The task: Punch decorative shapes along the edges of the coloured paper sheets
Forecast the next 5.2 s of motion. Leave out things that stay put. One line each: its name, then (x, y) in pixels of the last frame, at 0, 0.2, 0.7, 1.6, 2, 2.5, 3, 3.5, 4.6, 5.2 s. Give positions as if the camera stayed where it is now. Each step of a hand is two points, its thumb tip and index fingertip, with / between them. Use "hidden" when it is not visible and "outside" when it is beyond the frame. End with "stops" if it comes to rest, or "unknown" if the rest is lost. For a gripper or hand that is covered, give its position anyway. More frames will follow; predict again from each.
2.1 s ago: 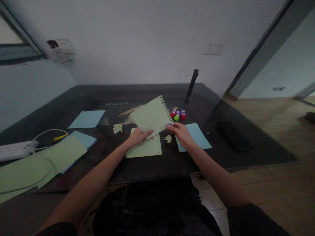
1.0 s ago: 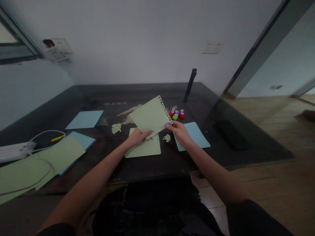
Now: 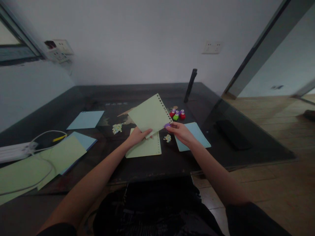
light green loose-leaf sheet: (150, 115) (150, 115) (148, 114) (148, 114) (147, 114) (148, 114) (149, 115) (154, 121) (191, 127) (191, 135)
purple craft punch: (167, 126) (168, 128) (169, 126) (169, 127) (176, 121) (179, 118) (178, 120) hidden hidden (178, 119)
left hand: (151, 130)/(151, 133) (151, 129)/(151, 132) (150, 129)/(150, 130) (150, 128)/(150, 131) (150, 128)/(150, 132) (150, 128)/(150, 134) (150, 129)/(150, 133) (154, 135)/(153, 136) (171, 136)/(175, 131) (179, 151)/(182, 146)
right hand: (166, 128)/(165, 125) (167, 130)/(165, 126) (167, 126)/(167, 125) (167, 129)/(167, 128) (173, 122)/(172, 118) (177, 120)/(177, 117) (176, 121)/(175, 117) (169, 116)/(169, 116) (199, 126)/(200, 125) (199, 133)/(199, 131)

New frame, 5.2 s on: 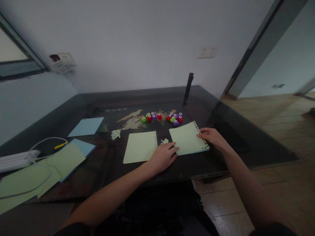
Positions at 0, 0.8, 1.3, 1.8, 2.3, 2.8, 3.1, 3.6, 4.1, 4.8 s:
light green loose-leaf sheet: (141, 146) (141, 146) (141, 146) (141, 146) (141, 146) (138, 147) (137, 148) (137, 146) (139, 143) (161, 118)
left hand: (176, 156)/(180, 149) (176, 157)/(179, 150) (151, 134)/(155, 132) (144, 139)/(143, 130) (144, 140)/(144, 131) (145, 140)/(143, 133) (143, 136)/(143, 133) (140, 130)/(141, 132) (133, 124)/(136, 124) (143, 130)/(145, 130)
right hand: (197, 136)/(197, 134) (197, 136)/(197, 129) (192, 128)/(189, 125) (151, 137)/(152, 128) (152, 138)/(151, 131) (154, 134)/(151, 132) (154, 134)/(151, 132) (150, 141)/(150, 141) (153, 140)/(154, 140) (170, 121)/(170, 122)

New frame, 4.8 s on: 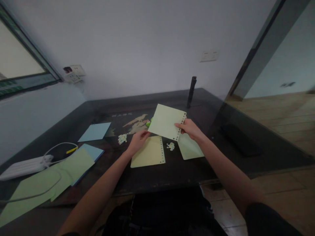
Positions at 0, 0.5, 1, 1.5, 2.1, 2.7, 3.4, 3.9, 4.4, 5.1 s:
light green loose-leaf sheet: (167, 122) (178, 120) (185, 116) (183, 115) (181, 116) (178, 115) (172, 118) stops
red craft punch: (154, 123) (154, 123) (155, 122) (155, 123) (166, 133) (169, 137) (170, 137) stops
left hand: (149, 134)/(151, 134) (150, 123)/(152, 120) (156, 124)/(155, 120) (158, 124)/(157, 121) (165, 132)/(167, 129) (171, 138)/(170, 135) (173, 139)/(171, 137) stops
right hand: (175, 125)/(175, 126) (185, 124)/(186, 123) (189, 122)/(190, 122) (185, 125)/(187, 123) (181, 127)/(182, 123) (179, 126)/(180, 128) (175, 130)/(178, 130) (173, 133)/(174, 132) (173, 134)/(174, 134) (173, 134)/(174, 135)

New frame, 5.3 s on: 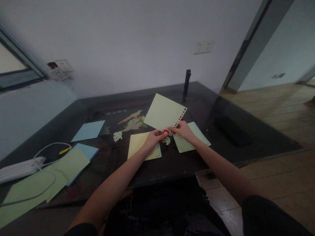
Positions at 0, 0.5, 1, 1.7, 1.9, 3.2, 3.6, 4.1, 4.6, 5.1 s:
light green loose-leaf sheet: (165, 113) (165, 114) (165, 114) (164, 113) (165, 113) (165, 113) (165, 113) (167, 111) (171, 109) (171, 109)
left hand: (168, 134)/(168, 131) (168, 133)/(168, 131) (168, 134)/(168, 131) (168, 133)/(168, 131) (167, 133)/(168, 130) (168, 133)/(168, 129) (168, 133)/(168, 130) (169, 135)/(168, 132) (170, 139)/(168, 131) (167, 142)/(170, 130)
right hand: (168, 128)/(170, 129) (168, 128)/(169, 129) (168, 128)/(169, 129) (168, 129)/(168, 128) (168, 129)/(168, 129) (167, 129)/(168, 129) (167, 128)/(169, 129) (168, 127)/(170, 129) (170, 124)/(173, 127) (171, 122)/(172, 124)

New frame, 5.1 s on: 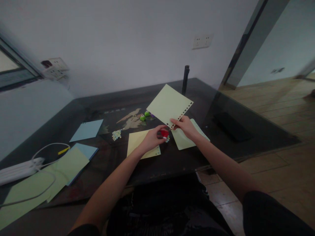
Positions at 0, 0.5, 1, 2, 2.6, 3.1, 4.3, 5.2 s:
light green loose-leaf sheet: (170, 106) (166, 110) (178, 99) (195, 91) (174, 105) (170, 117) (190, 134) (190, 134)
red craft punch: (164, 133) (163, 133) (162, 129) (168, 114) hidden hidden (170, 118) (170, 118)
left hand: (166, 140)/(168, 128) (165, 139)/(167, 128) (164, 132)/(164, 128) (171, 116)/(169, 116) (152, 106)/(157, 111) (160, 116)/(159, 114) (174, 134)/(173, 126) (174, 134)/(174, 128)
right hand: (170, 120)/(170, 122) (167, 122)/(167, 123) (177, 114)/(177, 115) (190, 106)/(192, 105) (178, 116)/(178, 115) (179, 116)/(178, 116) (194, 128)/(196, 125) (196, 128)/(195, 125)

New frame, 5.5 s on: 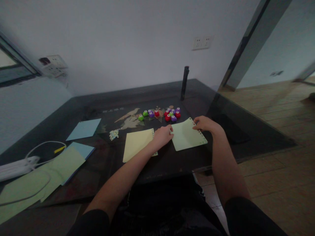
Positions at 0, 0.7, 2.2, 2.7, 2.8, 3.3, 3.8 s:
left hand: (172, 135)/(172, 132) (171, 131)/(172, 129) (141, 139)/(142, 131) (140, 139)/(140, 132) (140, 139)/(140, 131) (136, 137)/(135, 135) (135, 137)/(138, 135)
right hand: (194, 129)/(193, 126) (193, 124)/(195, 120) (150, 140)/(150, 130) (151, 139)/(155, 135) (151, 139)/(155, 135) (150, 138)/(155, 137) (149, 133)/(157, 133)

